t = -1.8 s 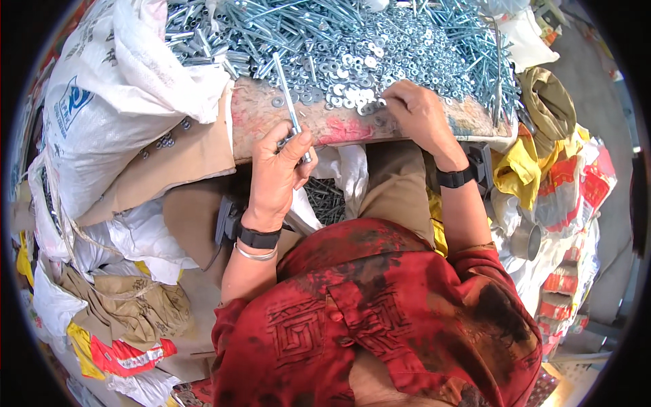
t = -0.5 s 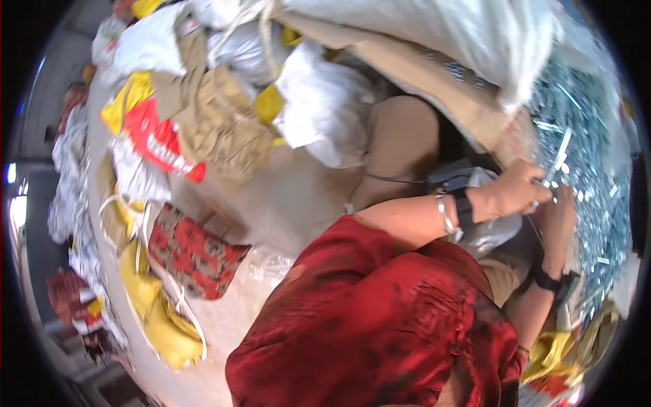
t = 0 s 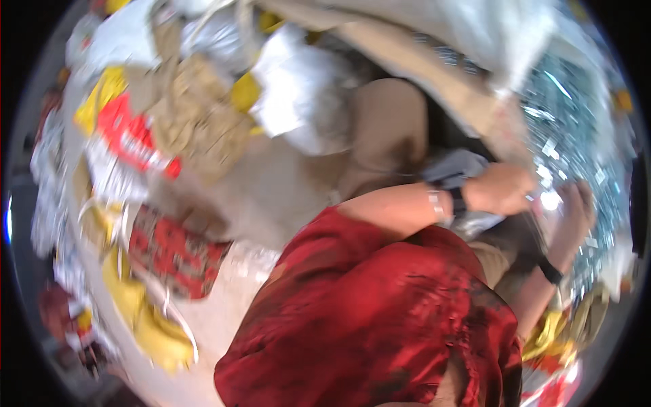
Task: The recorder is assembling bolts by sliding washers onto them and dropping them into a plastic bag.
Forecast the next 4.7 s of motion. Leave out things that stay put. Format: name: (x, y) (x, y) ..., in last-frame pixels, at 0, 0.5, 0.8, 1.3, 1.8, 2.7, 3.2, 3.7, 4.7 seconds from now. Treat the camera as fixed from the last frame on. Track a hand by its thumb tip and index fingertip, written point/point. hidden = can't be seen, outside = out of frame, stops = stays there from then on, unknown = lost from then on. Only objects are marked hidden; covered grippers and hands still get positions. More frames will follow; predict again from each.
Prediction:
long silver bolt: (545, 176) (539, 203) (536, 178) (545, 178) (546, 174) (546, 165) (533, 195) (530, 205) (532, 184)
flat silver washer: hidden (569, 196) (554, 194) (527, 191) (529, 187) (531, 180) (524, 202) (515, 208) hidden
left hand: (527, 209)/(525, 198) (522, 220)/(514, 219) (520, 207)/(517, 203) (525, 208)/(522, 199) (533, 201)/(530, 191) (534, 190)/(525, 192) (520, 212)/(515, 212) (512, 219)/(506, 211) (525, 189)/(527, 181)
right hand: (572, 187)/(573, 178) (568, 199)/(572, 195) (573, 203)/(584, 196) (556, 204)/(549, 192) (538, 191)/(536, 184) (571, 243)/(569, 240) (565, 233)/(569, 228) (566, 219)/(563, 214) (553, 197)/(540, 167)

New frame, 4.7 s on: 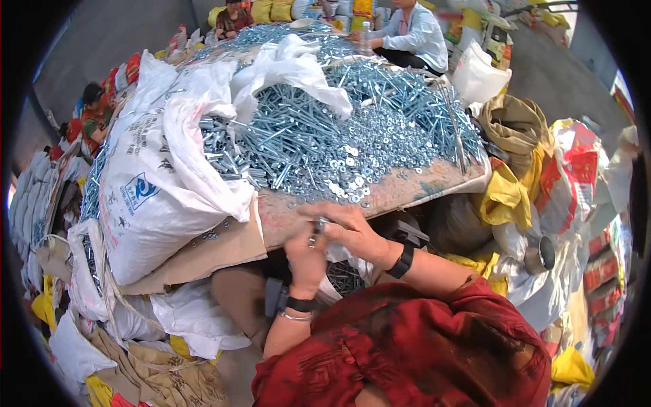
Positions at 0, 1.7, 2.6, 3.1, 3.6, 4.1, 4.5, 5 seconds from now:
long silver bolt: hidden hidden (349, 211) (338, 211) (303, 221) (285, 209) (288, 216) (323, 216)
short metal sleeve: hidden (308, 233) (304, 226) (312, 242) (317, 234) (307, 235) (305, 237) (321, 239)
left hand: (328, 229)/(324, 223) (322, 227)/(326, 227) (289, 223)/(304, 220) (301, 227)/(325, 223) (314, 225)/(323, 233) (308, 224)/(313, 228) (305, 223)/(311, 231) (330, 239)/(325, 247)
right hand: (324, 221)/(307, 215) (334, 135)/(343, 136) (390, 186)/(377, 190) (373, 171)/(360, 179) (325, 243)/(335, 253) (342, 195)/(338, 190) (343, 200)/(342, 197) (351, 203)/(353, 205)

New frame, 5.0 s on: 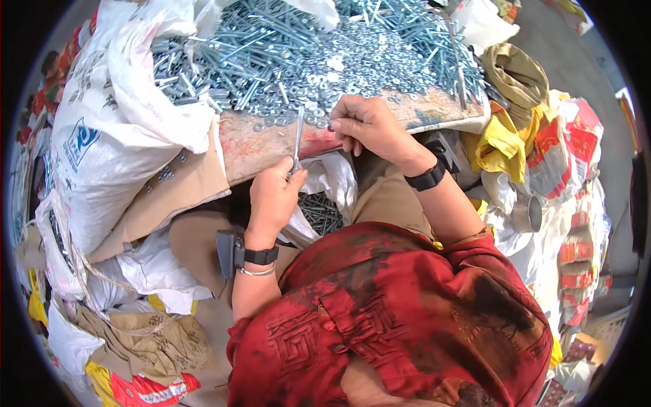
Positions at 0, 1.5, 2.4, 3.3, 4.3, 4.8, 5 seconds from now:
long silver bolt: (298, 140) (342, 162) (276, 121) (307, 131) (299, 129) (290, 122) (292, 125)
short metal sleeve: (295, 169) hidden (289, 156) hidden hidden hidden hidden
flat silver washer: hidden (368, 142) (285, 144) (308, 151) (301, 148) stops
left hand: (307, 168)/(300, 178) (324, 178)/(314, 178) (304, 154)/(303, 157) (323, 166)/(319, 169) (319, 162)/(316, 165) (312, 155)/(310, 160) (313, 158)/(311, 163)
right hand: (333, 124)/(336, 128) (369, 139)/(356, 141) (388, 103)/(392, 98) (361, 191)/(363, 186) (353, 191)/(352, 188) (365, 186)/(365, 186) (376, 192)/(377, 192)

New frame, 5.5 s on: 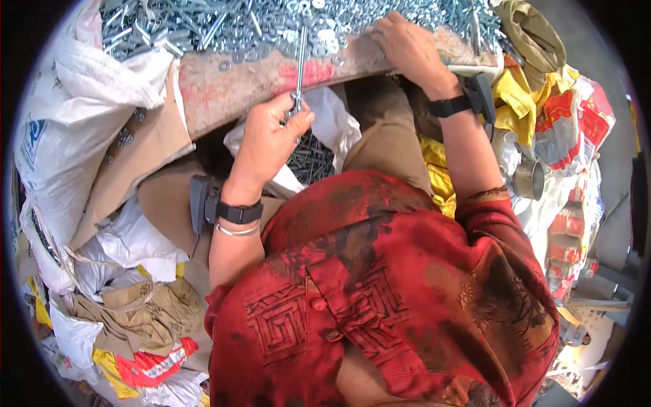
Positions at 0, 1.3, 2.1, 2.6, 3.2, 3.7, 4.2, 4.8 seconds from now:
long silver bolt: (300, 71) (331, 85) (326, 87) (323, 83) (342, 106) (396, 134) (159, 85) (335, 72)
flat silver washer: (297, 97) (322, 109) (319, 112) (312, 106) (321, 130) (363, 166) (181, 117) hidden
left hand: (314, 115)/(310, 117) (330, 129)/(318, 126) (326, 129)/(316, 128) (320, 124)/(308, 121) (328, 147)/(313, 140) (368, 191)/(346, 188) (211, 116)/(216, 135) (325, 124)/(308, 123)
right hand: (375, 39)/(378, 33) (352, 35)/(351, 38) (343, 47)/(338, 40) (372, 34)/(377, 31) (373, 75)/(367, 73) (406, 156)/(381, 146) (323, 152)/(273, 113) (322, 70)/(325, 82)

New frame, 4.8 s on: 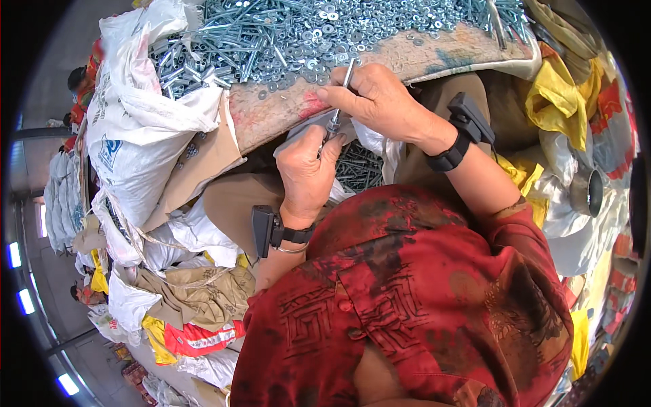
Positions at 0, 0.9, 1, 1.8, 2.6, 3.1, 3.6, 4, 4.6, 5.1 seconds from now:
white plastic bag of bolts: (351, 161) (338, 171) (334, 163) (343, 159) stops
handful of short metal sleeves: hidden hidden hidden hidden hidden hidden hidden (257, 98) (292, 113) (310, 119)
left hand: (343, 139)/(328, 139) (290, 160)/(296, 154) (264, 145)/(270, 133) (242, 74)/(232, 77) (240, 79)/(235, 78) (227, 82)/(227, 83) (234, 90)/(232, 91) (244, 83)/(251, 81) (293, 107)/(301, 97) (311, 106)/(324, 102)
right hand: (319, 98)/(335, 104) (338, 147)/(334, 136) (323, 111)/(325, 103) (347, 88)/(351, 84) (343, 83)/(348, 80) (341, 89)/(346, 83) (342, 88)/(346, 82) (344, 87)/(351, 82) (303, 91)/(306, 64) (307, 81)/(303, 65)

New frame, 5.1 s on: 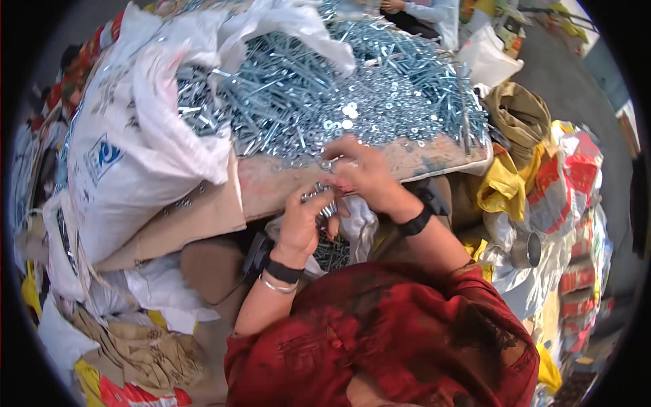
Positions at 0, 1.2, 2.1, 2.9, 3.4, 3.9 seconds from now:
long silver bolt: hidden (358, 161) (293, 182) (284, 163) (283, 166) (335, 179)
handful of short metal sleeves: (322, 201) (297, 198) (257, 196) (298, 200) (296, 199) (316, 203)
left hand: (328, 191)/(335, 189) (290, 176)/(304, 172) (244, 172)/(259, 170) (304, 185)/(305, 186) (304, 185)/(304, 188) (322, 208)/(315, 204)
right hand: (332, 169)/(326, 153) (387, 133)/(385, 133) (343, 191)/(338, 199) (371, 145)/(370, 144) (364, 170)/(362, 166) (370, 160)/(369, 162)

